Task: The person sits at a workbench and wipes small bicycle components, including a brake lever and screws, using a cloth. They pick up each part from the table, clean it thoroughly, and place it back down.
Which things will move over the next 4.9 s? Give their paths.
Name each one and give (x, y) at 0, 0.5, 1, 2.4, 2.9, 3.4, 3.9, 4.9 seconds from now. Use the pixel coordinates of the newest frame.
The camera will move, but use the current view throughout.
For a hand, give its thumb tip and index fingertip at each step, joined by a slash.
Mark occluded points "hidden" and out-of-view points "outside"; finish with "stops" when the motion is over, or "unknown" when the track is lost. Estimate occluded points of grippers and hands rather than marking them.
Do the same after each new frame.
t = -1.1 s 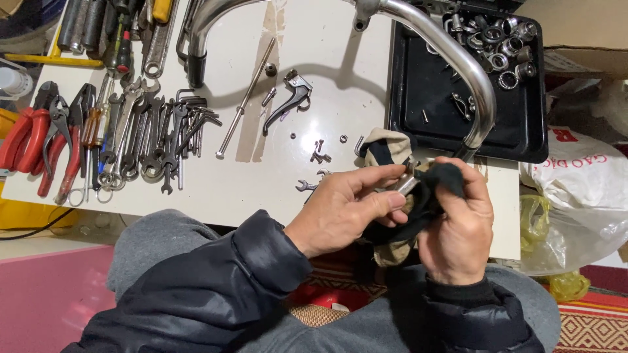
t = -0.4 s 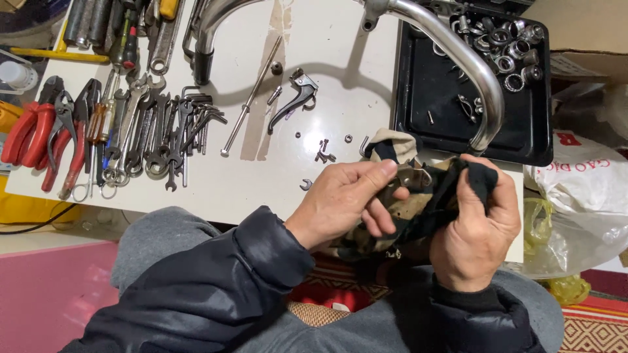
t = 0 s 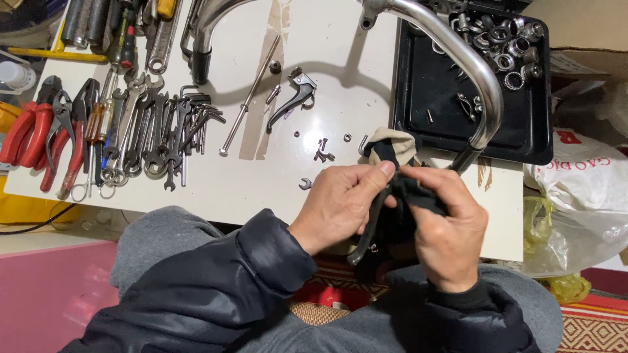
metal brake lever with dark handle: (378, 208) (403, 218) (385, 214) (393, 186) (384, 187) (383, 196) (403, 192) (410, 194)
black and beige camouflage cloth: (407, 198) (417, 196) (409, 192) (414, 202) (407, 193) (409, 198) (435, 195) (427, 201)
left hand: (387, 168)/(389, 206) (400, 193)/(398, 183) (394, 178)/(404, 171) (386, 173)/(389, 169) (392, 178)/(390, 168) (387, 158)/(399, 157) (399, 212)/(409, 160) (402, 216)/(421, 163)
right hand: (412, 200)/(406, 171) (425, 183)/(434, 164) (411, 195)/(408, 175) (441, 183)/(445, 161) (410, 200)/(414, 171) (412, 185)/(419, 166) (487, 177)/(495, 156) (450, 188)/(460, 174)

